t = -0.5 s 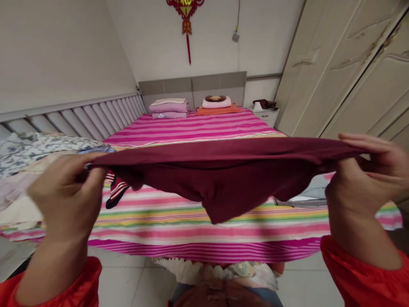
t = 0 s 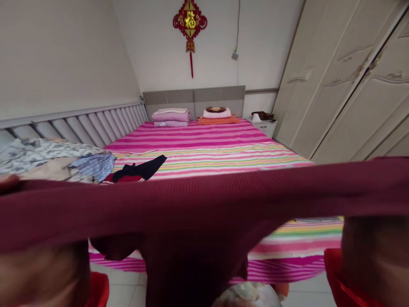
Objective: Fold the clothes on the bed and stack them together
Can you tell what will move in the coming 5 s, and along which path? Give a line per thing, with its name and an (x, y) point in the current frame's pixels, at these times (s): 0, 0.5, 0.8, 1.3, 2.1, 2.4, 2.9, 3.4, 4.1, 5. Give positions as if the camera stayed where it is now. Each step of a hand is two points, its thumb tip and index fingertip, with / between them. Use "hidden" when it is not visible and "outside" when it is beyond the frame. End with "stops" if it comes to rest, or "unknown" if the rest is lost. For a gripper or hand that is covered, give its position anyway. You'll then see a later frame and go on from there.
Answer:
maroon short-sleeved T-shirt: (217, 189) (212, 194) (212, 197) (213, 201) (212, 186) (215, 135) (215, 204) (217, 208) (213, 207) (211, 204)

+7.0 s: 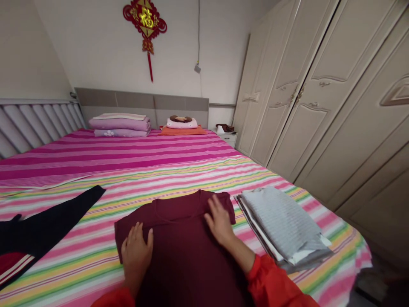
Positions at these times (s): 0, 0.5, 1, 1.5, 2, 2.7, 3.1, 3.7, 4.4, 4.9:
maroon short-sleeved T-shirt: (182, 254) (182, 254) (184, 256) (191, 270) (188, 266) (188, 261) (188, 258) (192, 270) (196, 288) (196, 288)
left hand: (149, 231)/(141, 224) (149, 230)/(141, 223) (149, 231)/(142, 224) (138, 235)/(130, 227) (116, 242)/(103, 237) (124, 215)/(122, 214) (155, 204)/(152, 200) (159, 214)/(158, 204) (123, 264)/(119, 252) (173, 268)/(170, 250)
right hand: (209, 216)/(209, 202) (202, 210)/(202, 200) (208, 202)/(208, 193) (215, 221)/(218, 211) (215, 221)/(217, 211) (215, 220)/(218, 211) (215, 220)/(218, 211) (215, 219)/(218, 211) (215, 220)/(219, 211) (202, 255)/(200, 238)

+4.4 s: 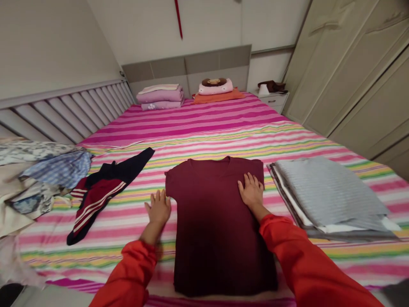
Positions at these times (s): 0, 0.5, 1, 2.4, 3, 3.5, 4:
maroon short-sleeved T-shirt: (219, 220) (219, 220) (219, 220) (217, 232) (218, 236) (216, 236) (221, 241)
left hand: (170, 196)/(166, 189) (202, 206)/(200, 195) (212, 229)/(212, 214) (184, 256)/(184, 254) (178, 279)/(175, 278) (175, 288)/(176, 274) outside/(214, 291)
right hand: (241, 181)/(245, 174) (225, 203)/(224, 192) (223, 229)/(222, 213) (263, 258)/(266, 259) (274, 277)/(283, 280) (279, 283)/(279, 284) outside/(221, 277)

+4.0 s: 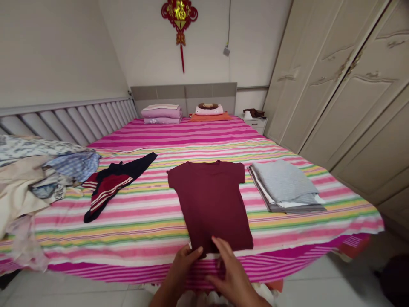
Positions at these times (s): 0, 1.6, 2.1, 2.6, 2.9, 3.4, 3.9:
maroon short-sleeved T-shirt: (212, 203) (186, 237) (184, 149) (187, 181) (195, 194) (198, 195) (200, 194)
right hand: (214, 272)/(212, 237) (373, 233)/(362, 225) (265, 130)/(268, 128) (256, 186)/(256, 183) (259, 213)/(262, 214) (259, 213)/(261, 211) (236, 173)/(237, 173)

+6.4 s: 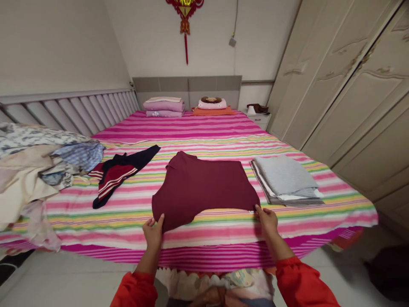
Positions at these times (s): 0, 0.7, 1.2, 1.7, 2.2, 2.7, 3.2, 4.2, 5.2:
maroon short-sleeved T-shirt: (201, 185) (202, 177) (202, 174) (203, 176) (200, 184) (202, 191) (202, 191) (207, 199) (205, 197)
left hand: (162, 214)/(156, 216) (158, 192)/(162, 190) (168, 173)/(168, 172) (163, 190)/(171, 184) (148, 206)/(162, 198) (169, 207)/(175, 199) (177, 198)/(179, 190) (180, 169)/(184, 167) (173, 184)/(172, 181)
right hand: (254, 204)/(258, 209) (253, 186)/(256, 186) (242, 172)/(244, 170) (239, 185)/(231, 180) (249, 201)/(237, 196) (232, 210)/(228, 198) (248, 198)/(245, 191) (237, 178)/(233, 175) (243, 185)/(241, 185)

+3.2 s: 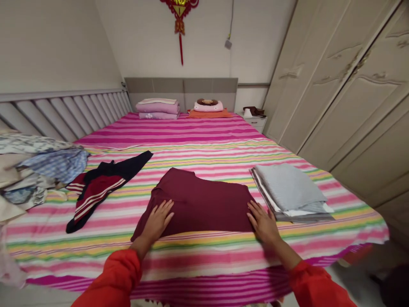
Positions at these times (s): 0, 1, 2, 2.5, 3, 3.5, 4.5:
maroon short-sleeved T-shirt: (199, 205) (205, 214) (203, 213) (203, 214) (199, 215) (201, 212) (201, 212)
left hand: (171, 214)/(174, 204) (175, 178)/(179, 176) (166, 198)/(166, 194) (171, 193)/(172, 187) (160, 188)/(157, 187) (187, 202)/(186, 193) (188, 199)/(188, 190)
right hand: (251, 213)/(247, 204) (238, 189)/(233, 185) (245, 198)/(242, 198) (230, 199)/(231, 191) (233, 198)/(234, 192) (234, 197)/(234, 191) (250, 204)/(255, 209)

